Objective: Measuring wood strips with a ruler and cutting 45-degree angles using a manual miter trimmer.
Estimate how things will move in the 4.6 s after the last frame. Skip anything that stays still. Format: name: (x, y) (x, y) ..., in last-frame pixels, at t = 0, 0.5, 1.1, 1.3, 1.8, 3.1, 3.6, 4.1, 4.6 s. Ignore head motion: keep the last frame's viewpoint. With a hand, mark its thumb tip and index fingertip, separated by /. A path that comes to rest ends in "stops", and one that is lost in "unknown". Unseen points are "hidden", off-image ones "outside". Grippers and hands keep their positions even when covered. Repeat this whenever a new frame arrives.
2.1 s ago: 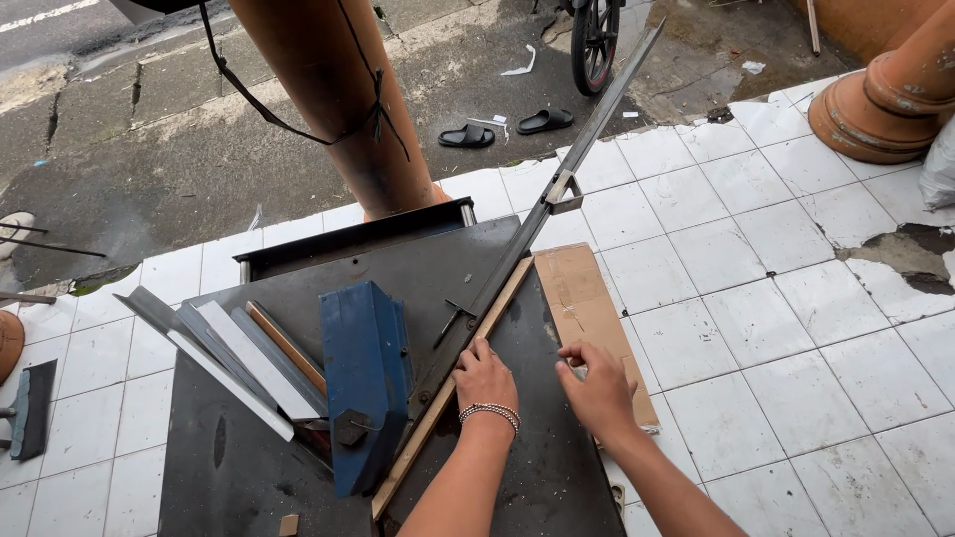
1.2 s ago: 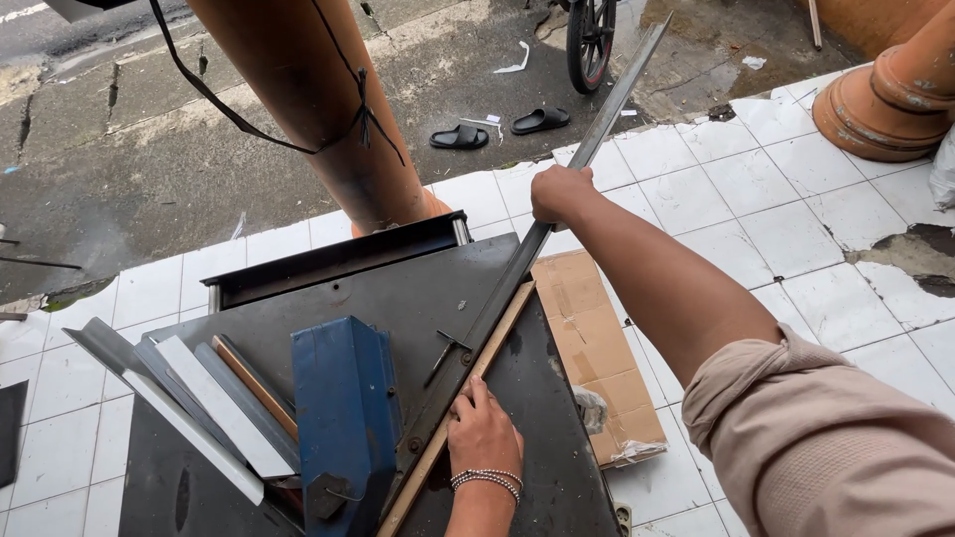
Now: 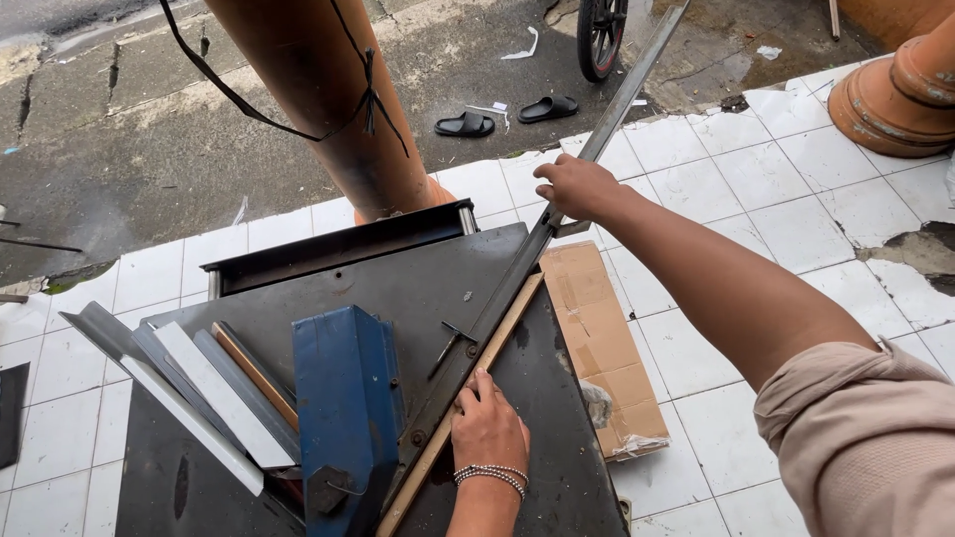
mitered pale wood strip: (455, 406) (457, 413) (453, 424) (454, 426) (451, 430) (444, 438) (475, 522) outside outside
sliding metal length stop: (564, 218) (550, 252) (548, 254) (546, 254) (543, 256) stops
left hand: (510, 415)/(481, 377) (503, 416)/(485, 388) (503, 416)/(485, 389) (505, 418)/(485, 387) (502, 418)/(483, 390) (496, 423)/(482, 387) (495, 495)/(493, 485) outside outside
right hand: (538, 186)/(537, 175) (516, 232)/(511, 216) (516, 256)/(531, 249) (494, 276)/(522, 243) (524, 255)/(526, 258) (516, 232)/(517, 223) outside outside outside

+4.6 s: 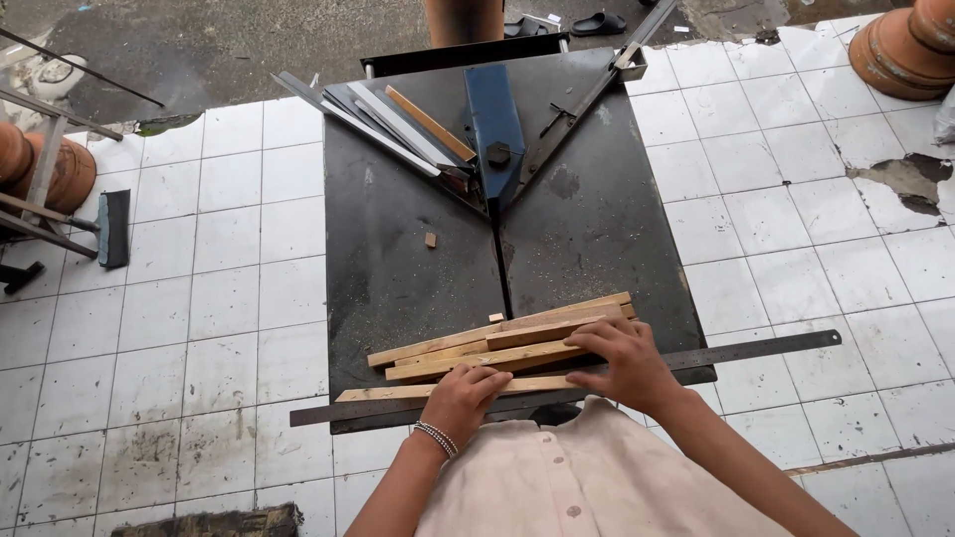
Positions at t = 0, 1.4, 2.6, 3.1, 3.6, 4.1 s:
mitered pale wood strip: (470, 388) (509, 375) stops
long pale wood strip: (500, 328) (493, 329) (498, 320) (498, 298) (448, 200) (453, 219)
left hand: (495, 388)/(509, 379) (530, 351)/(525, 329) (535, 353)/(531, 333) (540, 341)/(532, 331) (444, 256)/(434, 229) (494, 321)/(497, 302)
right hand: (570, 377)/(568, 345) (630, 302)/(607, 285) (634, 307)/(626, 301) (617, 263)/(614, 271) (605, 245)/(585, 254) (549, 264)/(548, 258)

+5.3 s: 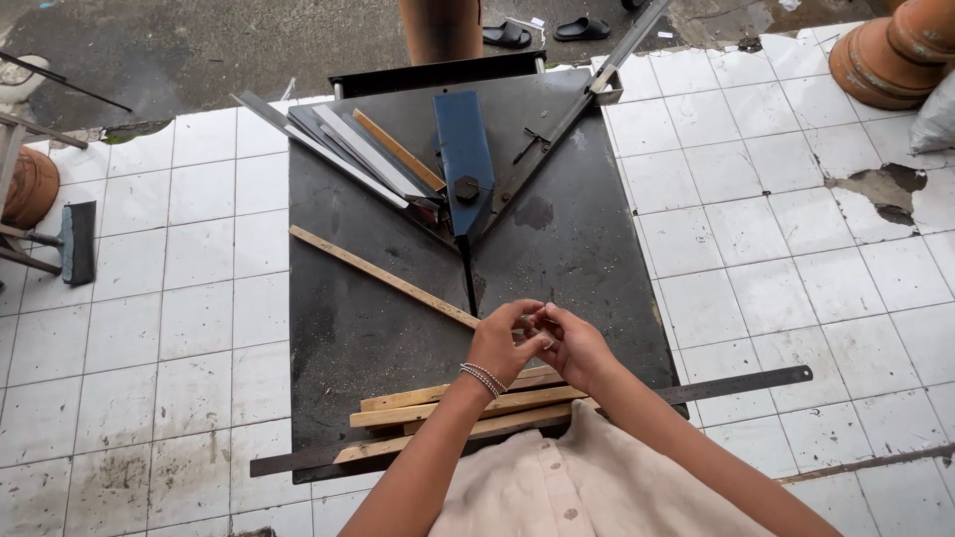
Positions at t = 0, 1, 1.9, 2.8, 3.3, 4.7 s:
long pale wood strip: (391, 279) (394, 280) (375, 242) (375, 204) (375, 220) (374, 204)
small square wood offcut: (534, 318) (592, 325) stops
small wood offcut wedge: (540, 325) (607, 334) stops
left hand: (545, 341)/(542, 307) (436, 344)/(434, 332) (439, 300)/(412, 273) (428, 258)/(411, 225) (421, 270)/(410, 250) (431, 260)/(414, 228)
right hand: (549, 307)/(537, 314) (501, 335)/(508, 325) (534, 269)/(547, 247) (554, 263)/(573, 234) stops

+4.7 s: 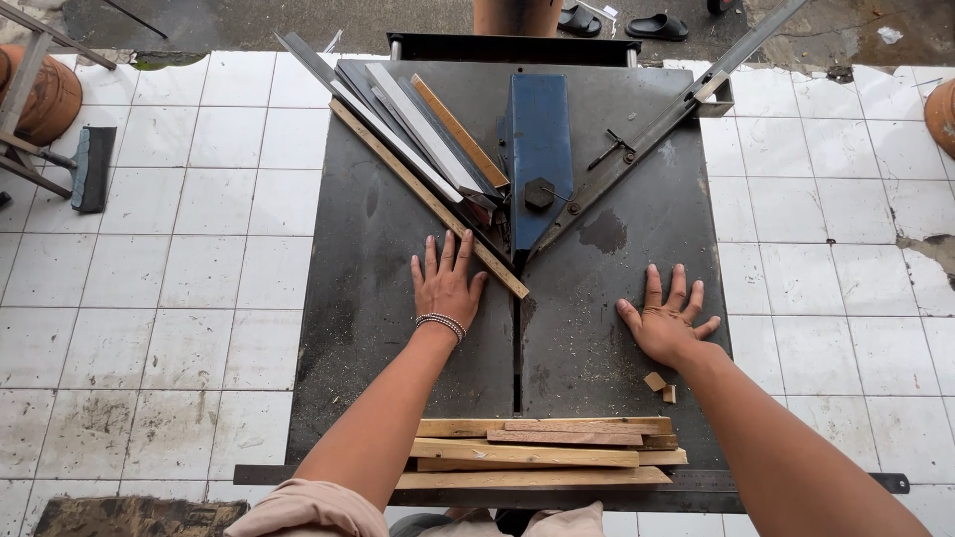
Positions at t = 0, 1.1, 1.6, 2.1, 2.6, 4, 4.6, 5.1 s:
long pale wood strip: (430, 198) (412, 221) (419, 201) (424, 190) stops
left hand: (482, 274)/(469, 232) (443, 270)/(449, 255) (464, 259)/(459, 229) (479, 260)/(455, 216) stops

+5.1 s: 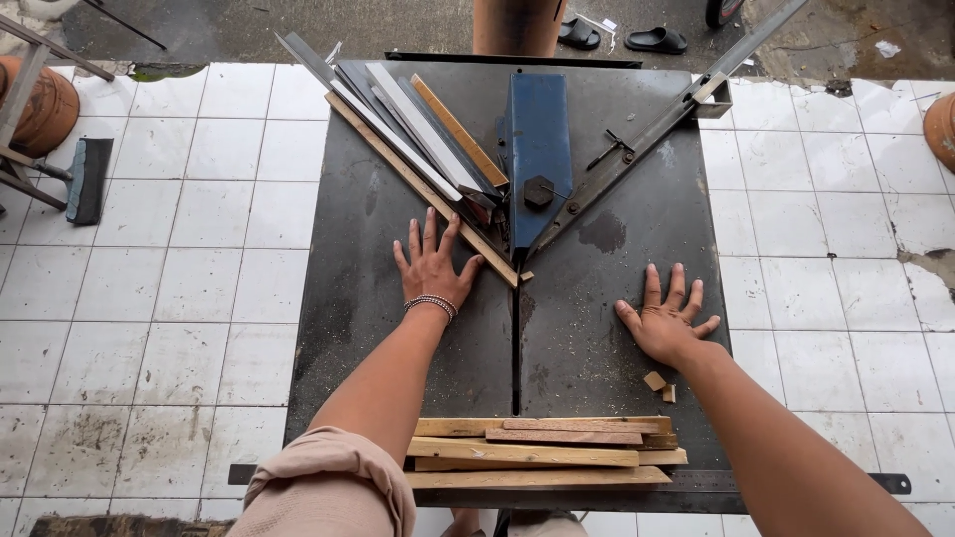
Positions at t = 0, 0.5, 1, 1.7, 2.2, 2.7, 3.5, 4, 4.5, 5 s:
long pale wood strip: (422, 189) (423, 196) (423, 195) (420, 192) (422, 184) (421, 192) (382, 266) (337, 384) (563, 338) (569, 305)
short brown wood strip: (580, 425) (580, 425) (580, 425) (580, 425) (580, 425) (580, 425) (580, 425) (566, 419) (569, 404) (569, 404)
left hand: (479, 259)/(457, 216) (491, 271)/(458, 222) (492, 269)/(458, 221) (488, 267)/(456, 220) (487, 257)/(455, 211) (488, 269)/(456, 222) (435, 307)/(431, 286) (408, 352)/(406, 332) (467, 392)/(454, 385) (468, 344)/(456, 324)

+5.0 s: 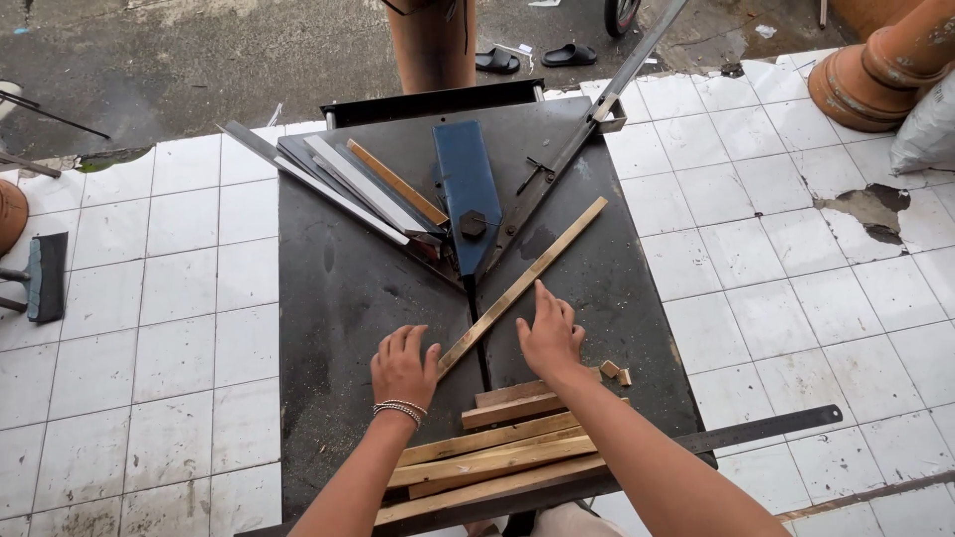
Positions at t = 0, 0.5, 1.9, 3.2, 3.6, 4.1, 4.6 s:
long pale wood strip: (515, 292) (503, 279) (520, 232) (533, 211) (532, 215) stops
left hand: (435, 344)/(422, 330) (418, 306)/(387, 276) stops
right hand: (522, 322)/(539, 285) (537, 230)/(549, 218) (572, 173)/(581, 153) (509, 245)/(534, 208) (502, 254)/(532, 209) stops

